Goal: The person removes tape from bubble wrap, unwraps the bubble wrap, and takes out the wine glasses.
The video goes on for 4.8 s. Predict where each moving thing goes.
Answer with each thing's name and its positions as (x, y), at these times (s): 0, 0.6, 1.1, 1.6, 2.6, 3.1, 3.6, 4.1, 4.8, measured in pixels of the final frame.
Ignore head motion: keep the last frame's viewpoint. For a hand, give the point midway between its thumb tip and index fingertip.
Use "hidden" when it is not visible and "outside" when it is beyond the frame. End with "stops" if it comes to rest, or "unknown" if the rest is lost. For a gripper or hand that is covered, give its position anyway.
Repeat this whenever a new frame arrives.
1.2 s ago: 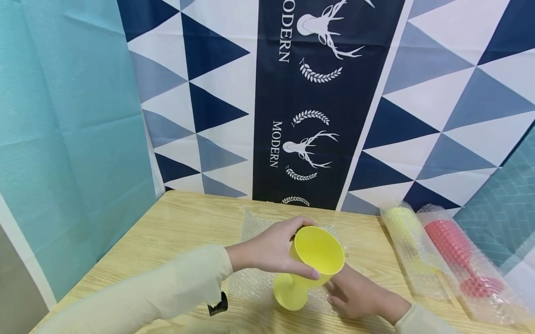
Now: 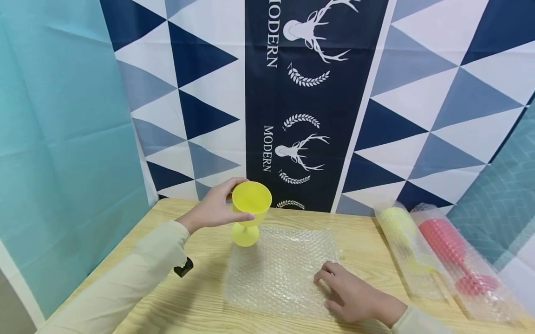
yellow plastic wine glass: (251, 210) (224, 190) (204, 185) (199, 189) stops
left hand: (260, 199) (232, 180) (211, 174) (205, 178) (201, 192) (215, 222) (230, 224) (253, 225) (272, 257)

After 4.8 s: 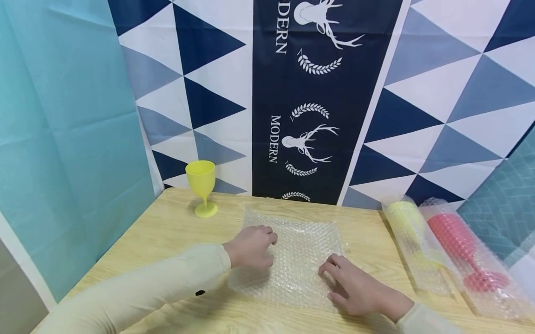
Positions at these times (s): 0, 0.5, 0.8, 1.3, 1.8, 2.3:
left hand: (279, 250) (277, 274) (272, 278) (262, 278) stops

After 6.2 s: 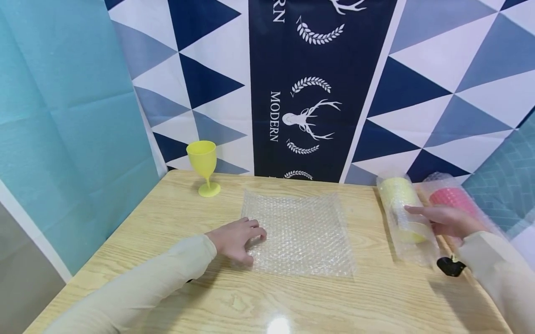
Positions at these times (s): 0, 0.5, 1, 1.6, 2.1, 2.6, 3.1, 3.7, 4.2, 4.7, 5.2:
yellow plastic wine glass: (403, 207) (397, 210) (374, 207) (337, 202) (307, 204) (293, 210) stops
clear bubble wrap sheet: (407, 220) (401, 223) (382, 221) (345, 217) (312, 221) (294, 225) stops
left hand: (267, 251) (267, 251) (266, 251) (266, 250) (264, 250) (265, 250) (266, 250) (266, 251) (268, 243) (290, 214) (295, 216)
right hand: (421, 212) (414, 216) (392, 213) (354, 208) (320, 211) (304, 217) (305, 221) stops

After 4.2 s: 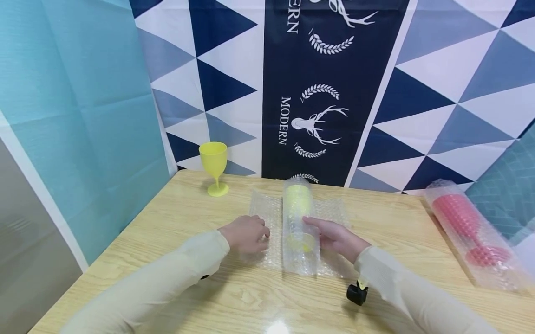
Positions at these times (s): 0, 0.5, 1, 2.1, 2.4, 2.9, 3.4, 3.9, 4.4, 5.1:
left hand: (276, 241) (297, 213) (302, 216) (302, 219) (301, 219) stops
right hand: (310, 221) (310, 222) (313, 222) (311, 222) (310, 220) (325, 216) (325, 205) (315, 196) (309, 184) (295, 189)

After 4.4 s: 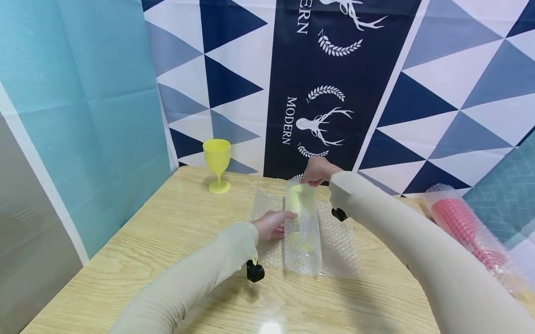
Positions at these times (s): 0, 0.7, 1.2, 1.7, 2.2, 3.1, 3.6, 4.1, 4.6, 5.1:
right hand: (313, 184) (299, 189) (296, 192) (300, 190) (302, 189) (308, 185) (317, 184) (323, 184) (328, 181) (334, 196)

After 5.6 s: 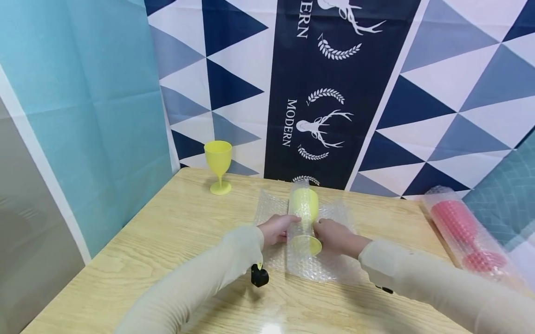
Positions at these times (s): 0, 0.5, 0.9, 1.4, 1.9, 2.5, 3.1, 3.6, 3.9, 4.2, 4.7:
left hand: (304, 221) (305, 222) (305, 223) (305, 223) (303, 215) (307, 233) (299, 259) (283, 262) (277, 258) stops
right hand: (327, 241) (325, 256) (337, 261) (345, 266) stops

